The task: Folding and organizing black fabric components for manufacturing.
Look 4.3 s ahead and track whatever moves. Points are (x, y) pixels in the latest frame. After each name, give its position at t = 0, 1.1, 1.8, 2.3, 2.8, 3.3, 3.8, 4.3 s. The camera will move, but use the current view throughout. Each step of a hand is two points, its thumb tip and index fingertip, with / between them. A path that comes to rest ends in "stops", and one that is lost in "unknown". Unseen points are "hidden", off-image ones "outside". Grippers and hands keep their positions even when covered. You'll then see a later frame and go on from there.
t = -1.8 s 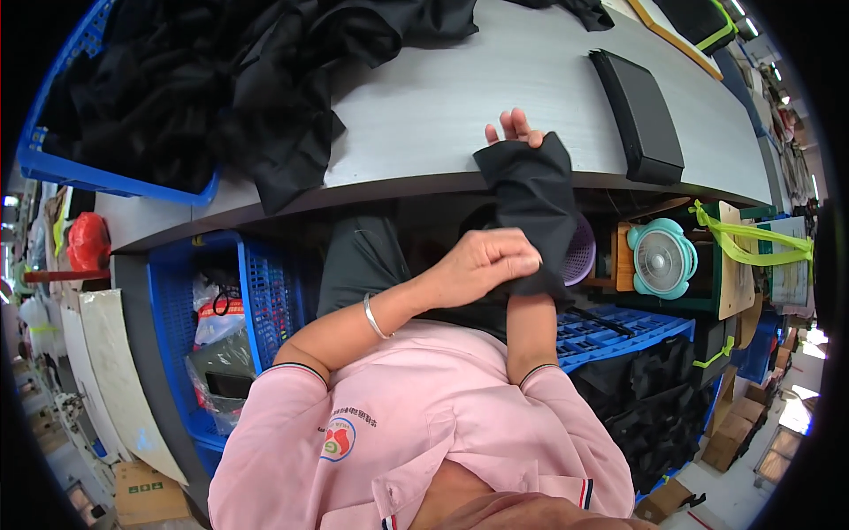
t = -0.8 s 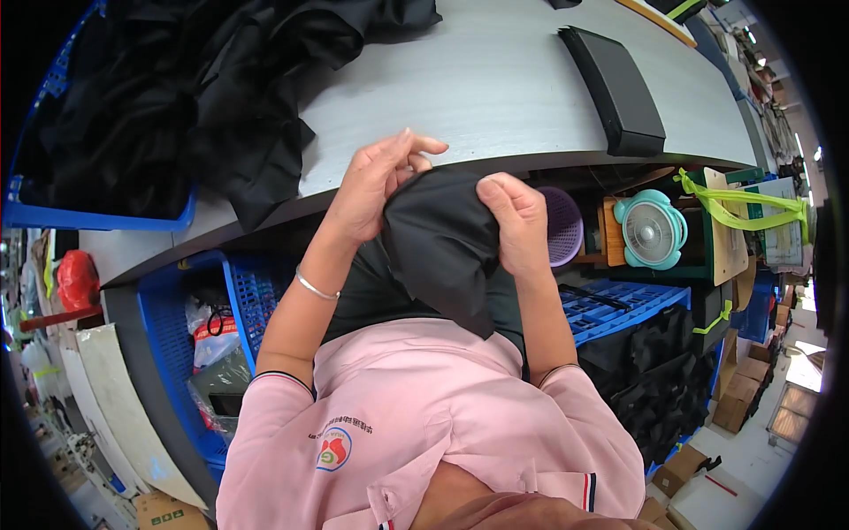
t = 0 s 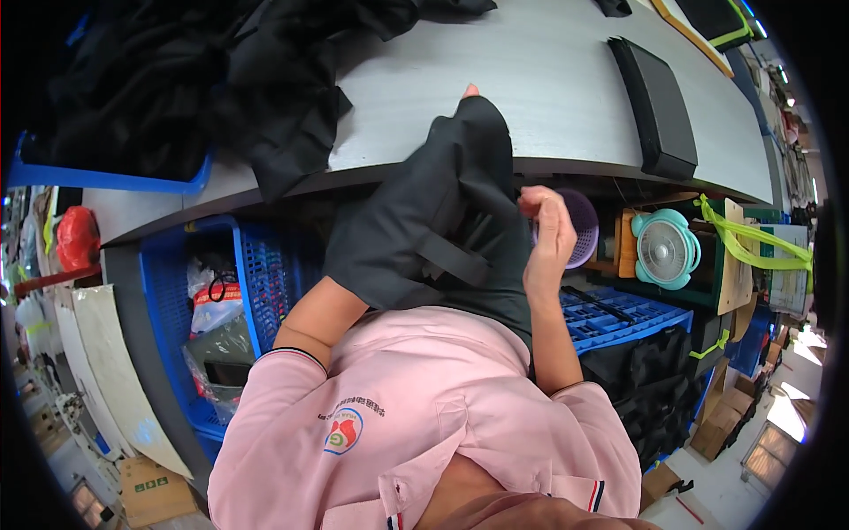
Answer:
black fabric sleeve with strap loop: (424, 212) (465, 158) (503, 80) (518, 76) (506, 75) (510, 66) (522, 60) (529, 61)
left hand: (470, 221)/(492, 212) (464, 175)/(475, 148) (453, 156)/(455, 139) (462, 84)/(492, 87) (474, 116)/(473, 82) (441, 93)/(433, 71) (461, 93)/(458, 58) (485, 123)/(464, 82)
right hand: (544, 201)/(528, 199) (532, 150)/(541, 128) (601, 97)/(595, 89) (540, 136)/(531, 120) (560, 127)/(537, 112) (557, 127)/(564, 115) (567, 133)/(576, 110) (673, 121)/(675, 122)

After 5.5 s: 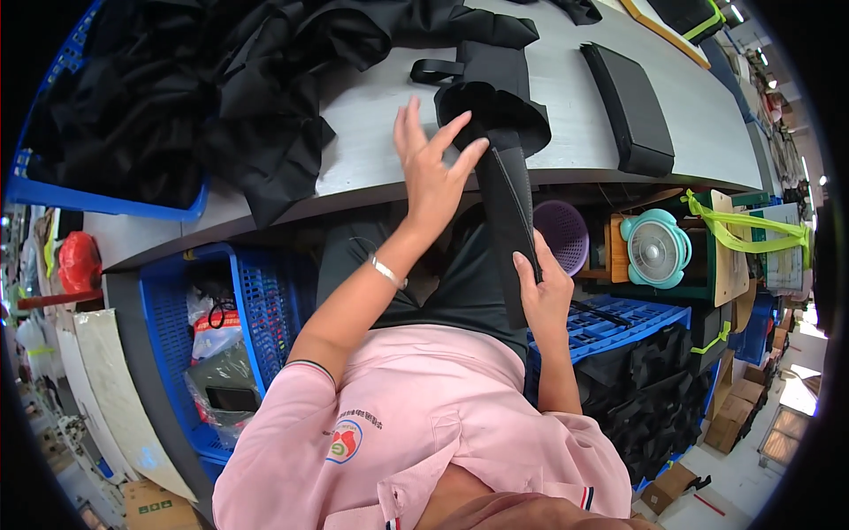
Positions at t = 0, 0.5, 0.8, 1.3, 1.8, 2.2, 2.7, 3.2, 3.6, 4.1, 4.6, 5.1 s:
black fabric sleeve with strap loop: (491, 77) (486, 90) (501, 111) (538, 132) (531, 138) (525, 138) (516, 135) (506, 127) (535, 134) (511, 122) (512, 135) (485, 227)
left hand: (466, 144)/(458, 118) (485, 165)/(524, 142) (491, 213)/(525, 182) (498, 208)/(509, 159) (489, 209)/(513, 169) (496, 215)/(519, 174) (484, 219)/(502, 164) (431, 194)/(438, 157) (465, 208)/(482, 198) (474, 208)/(478, 193) (420, 199)/(418, 189) (453, 227)/(447, 208)
right hand: (520, 255)/(534, 227) (509, 189)/(514, 167) (507, 173)/(508, 156) (558, 156)/(540, 142) (559, 174)/(542, 152) (549, 168)/(531, 156) (536, 161)/(513, 150) (505, 160)/(507, 138) (483, 184)/(488, 166) (461, 178)/(472, 167) (462, 201)/(470, 193) (547, 239)/(538, 233)

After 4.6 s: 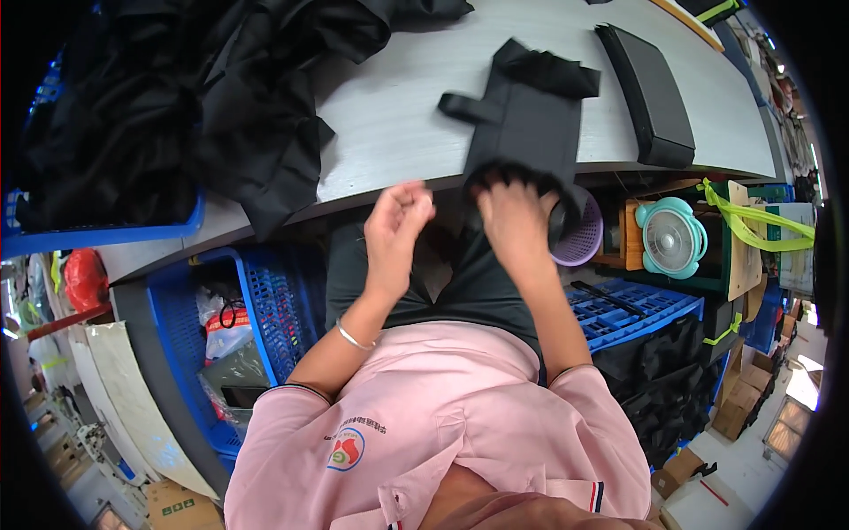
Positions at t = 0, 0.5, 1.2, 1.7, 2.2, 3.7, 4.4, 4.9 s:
black fabric sleeve with strap loop: (528, 126) (497, 230) (502, 254) (506, 254) (491, 250) (594, 469) hidden hidden
black fabric sleeve with strap loop: hidden hidden hidden hidden hidden hidden outside (510, 161)
left hand: (430, 201)/(427, 188) (467, 230)/(459, 207) (477, 228)/(480, 206) (482, 226)/(490, 212) (465, 221)/(472, 203) (488, 239)/(491, 225) outside (554, 266)/(569, 263)
right hand: (475, 197)/(483, 187) (566, 244)/(556, 236) (543, 256)/(534, 249) (537, 259)/(528, 245) (535, 248)/(543, 243) (623, 449)/(628, 451) (510, 204)/(513, 181) (500, 158)/(499, 131)

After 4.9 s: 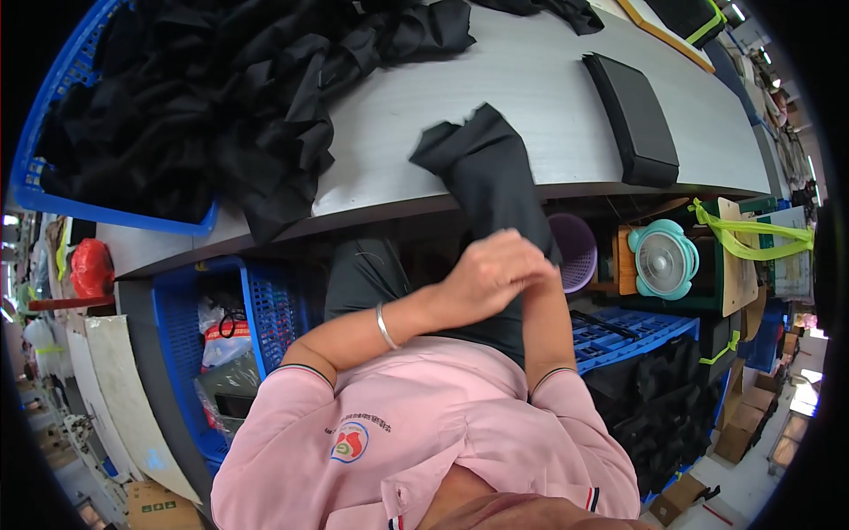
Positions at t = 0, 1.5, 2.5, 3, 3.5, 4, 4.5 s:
black fabric sleeve with strap loop: (494, 179) (521, 185) (486, 279) (476, 290) (436, 259) (432, 281) (424, 247)
left hand: (536, 274)/(549, 270) (487, 157)/(490, 163) (462, 189)/(483, 199) (540, 201)/(549, 193) (488, 185)/(488, 176) (492, 261)/(510, 246) (482, 222)/(507, 205)
right hand: (486, 177)/(485, 152) (499, 172)/(500, 151) (530, 225)/(526, 209) (420, 268)/(417, 271) (509, 261)/(511, 259) (597, 234)/(578, 245) (505, 258)/(539, 217)

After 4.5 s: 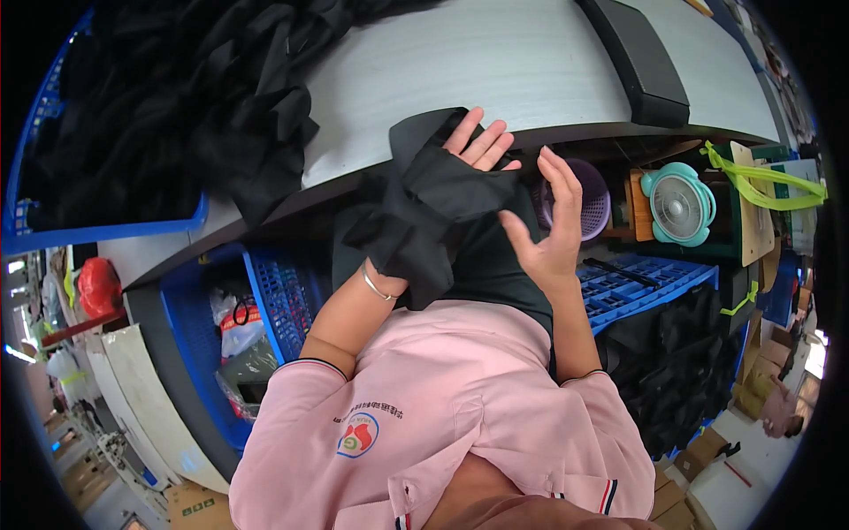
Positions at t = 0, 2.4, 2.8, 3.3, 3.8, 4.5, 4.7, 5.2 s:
black fabric sleeve with strap loop: (424, 205) (457, 85) (480, 81) (503, 64) (473, 44) (429, 53) (442, 59) (425, 54)
left hand: (485, 171)/(510, 151) (427, 162)/(423, 139) (407, 94)/(418, 81) (506, 132)/(499, 105) (486, 105)/(487, 75) (376, 96)/(362, 69) (421, 110)/(387, 71) (386, 99)/(373, 70)
right hand: (513, 209)/(546, 161) (515, 128)/(515, 113) (527, 120)/(511, 92) (498, 122)/(505, 112) (473, 95)/(472, 83) (510, 77)/(515, 68) (489, 107)/(508, 84) (492, 98)/(496, 77)

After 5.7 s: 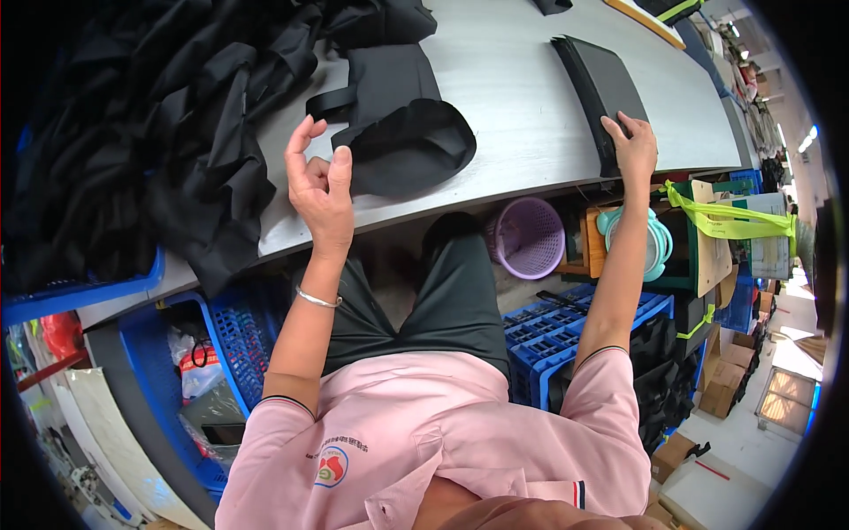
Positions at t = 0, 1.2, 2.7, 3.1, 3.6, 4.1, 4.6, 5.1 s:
black fabric sleeve with strap loop: (395, 101) (395, 101) (494, 162) (493, 162) (496, 162) (480, 154) (495, 147) (464, 160)
flat black insert panel: (608, 95) (462, 259) hidden hidden hidden hidden hidden hidden
left hand: (347, 148)/(311, 121) (477, 266)/(481, 246) (462, 267)/(450, 202) (465, 268)/(495, 229) (464, 281)/(472, 222) (407, 239)/(420, 205) (445, 251)/(447, 268) (401, 269)/(399, 261)
right hand: (608, 117)/(624, 113) (478, 298)/(494, 259) (517, 200)/(506, 173) (520, 205)/(496, 194) (478, 201)/(463, 190) (453, 214)/(457, 190) (430, 212)/(437, 203) (432, 234)/(429, 227)

